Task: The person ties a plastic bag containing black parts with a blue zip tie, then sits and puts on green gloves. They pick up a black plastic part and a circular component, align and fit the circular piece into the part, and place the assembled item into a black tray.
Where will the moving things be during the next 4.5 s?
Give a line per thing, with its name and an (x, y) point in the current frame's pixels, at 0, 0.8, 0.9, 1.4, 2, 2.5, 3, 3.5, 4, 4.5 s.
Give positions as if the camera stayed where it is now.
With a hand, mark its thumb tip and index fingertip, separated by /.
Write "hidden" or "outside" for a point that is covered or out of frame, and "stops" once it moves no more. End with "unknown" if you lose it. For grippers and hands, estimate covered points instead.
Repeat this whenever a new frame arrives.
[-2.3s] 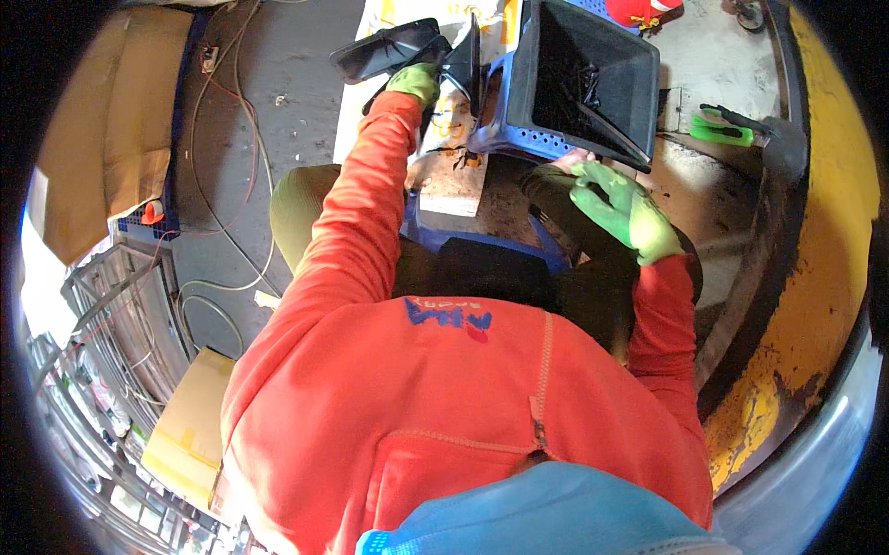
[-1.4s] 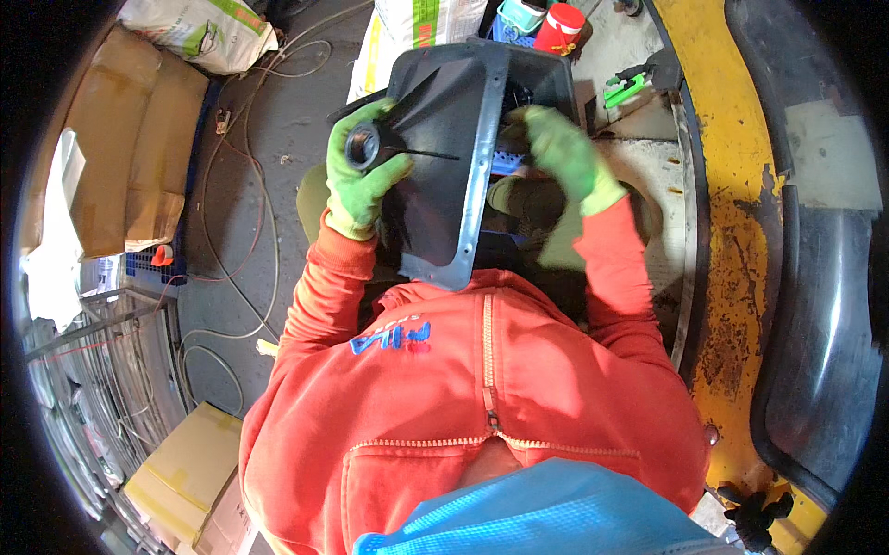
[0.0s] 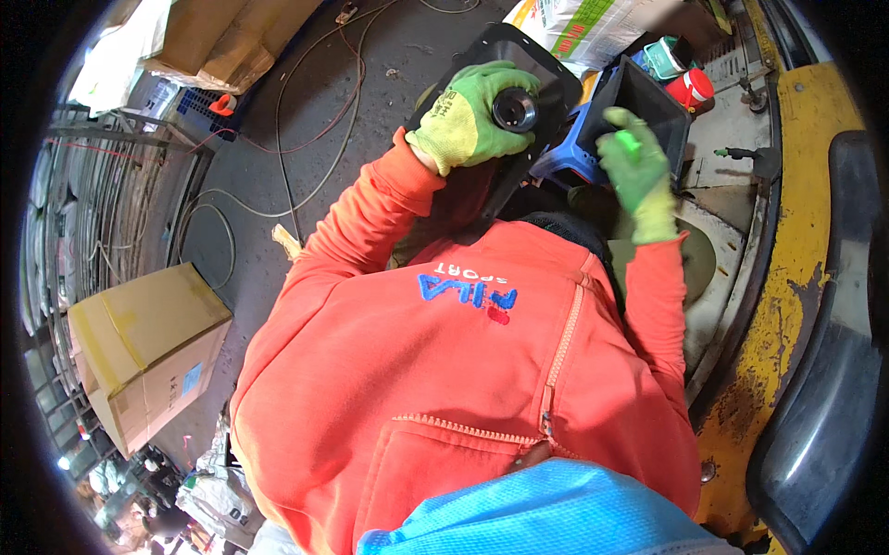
black plastic horn-shaped part: (503, 125) (492, 73) (494, 77) (484, 169) (531, 215) (515, 215) (513, 235) (528, 226) (498, 168) (555, 197)
green utility knife: (628, 143) (614, 150) (618, 143) (630, 134) (641, 75) (633, 242) (615, 287) (642, 228) (649, 263) (637, 239)
left hand: (522, 137)/(533, 93) (537, 113)/(545, 74) (538, 115)/(550, 77) (533, 161)/(555, 114) (496, 244)/(542, 215) (535, 144)/(520, 171) (537, 170)/(514, 191) (557, 162)/(552, 135) (466, 8)/outside (622, 56)/(596, 67)
right hand: (605, 140)/(606, 118) (580, 129)/(588, 115) (583, 121)/(588, 111) (583, 113)/(595, 113) (609, 65)/(611, 47) (625, 226)/(619, 197) (607, 272)/(608, 262) (618, 238)/(612, 235) (636, 243)/(640, 218) (624, 213)/(635, 205)

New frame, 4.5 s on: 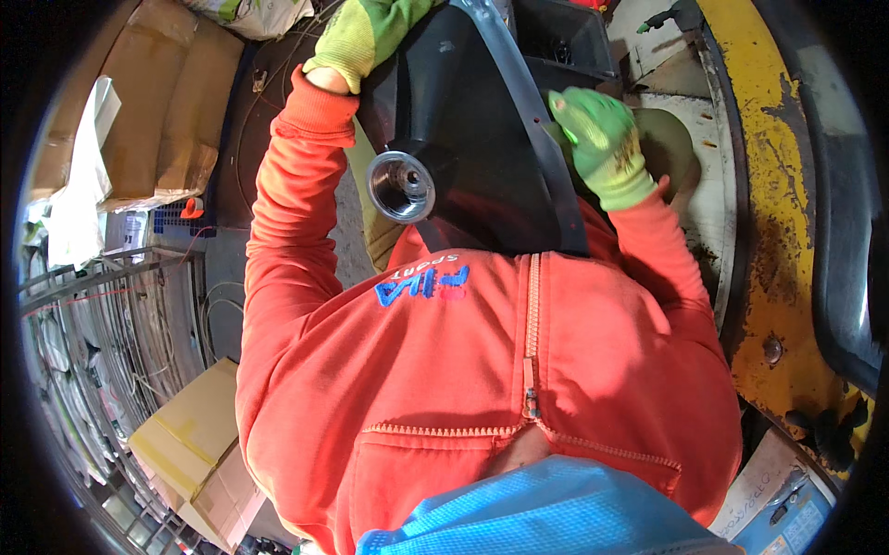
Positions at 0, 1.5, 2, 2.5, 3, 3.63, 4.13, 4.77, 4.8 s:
black plastic horn-shaped part: (465, 139) (507, 201) (523, 171) (429, 133) (475, 150) (499, 96) (287, 74) (349, 120) (351, 121)
green utility knife: (576, 139) (592, 221) (587, 132) (629, 179) (586, 173) (549, 18) (632, 87) (602, 86) (601, 84)
left hand: outside/(435, 9) (462, 131)/(466, 140) (488, 123)/(484, 123) (327, 27)/(335, 5) (448, 2)/(441, 21) (448, 3)/(453, 1) (287, 129)/(297, 137) (377, 177)/(385, 181) (381, 176)/(389, 180)
right hand: (544, 119)/(550, 106) (569, 216)/(567, 199) (563, 108)/(540, 107) (614, 138)/(601, 108) (556, 168)/(560, 153) (537, 17)/(535, 15) (624, 50)/(613, 46) (588, 65)/(581, 71) (588, 64)/(581, 71)

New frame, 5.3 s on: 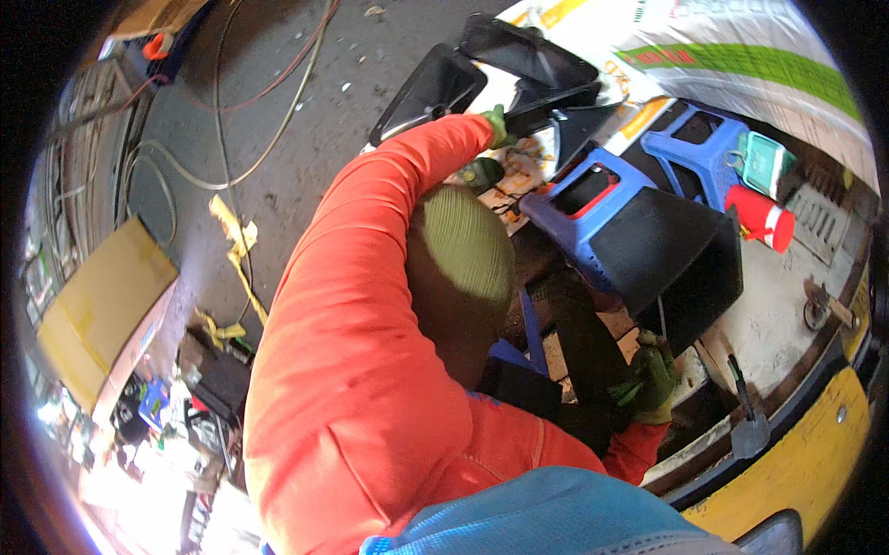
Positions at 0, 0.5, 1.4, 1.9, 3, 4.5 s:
black plastic horn-shaped part: (546, 101) (535, 100) (504, 546) outside outside outside
green utility knife: (646, 372) (633, 388) (593, 518) (538, 543) outside (534, 543)
left hand: (516, 144)/(499, 114) (511, 126)/(511, 111) outside outside outside outside
right hand: (642, 355)/(646, 336) (659, 364)/(654, 333) (592, 521)/(602, 507) (532, 543)/(557, 551) outside (509, 539)/(507, 526)

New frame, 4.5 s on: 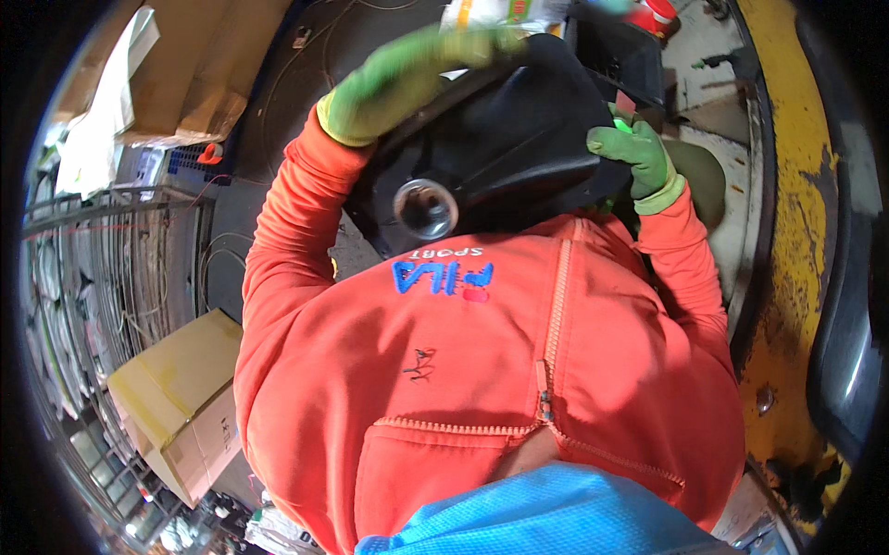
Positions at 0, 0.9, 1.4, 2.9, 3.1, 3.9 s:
black plastic horn-shaped part: (486, 153) (529, 200) (517, 95) (532, 106) (472, 108) (517, 213)
green utility knife: (624, 128) (642, 105) (651, 206) (653, 104) (672, 153) (579, 105)
left hand: (464, 105)/(507, 62) (563, 137)/(538, 144) (378, 3)/outside (477, 30)/(491, 1) (458, 19)/(472, 39) (536, 150)/(533, 154)
right hand: (599, 139)/(582, 129) (615, 94)/(602, 87) (649, 163)/(637, 148) (640, 56)/(624, 48) (648, 108)/(635, 84) (571, 101)/(562, 79)

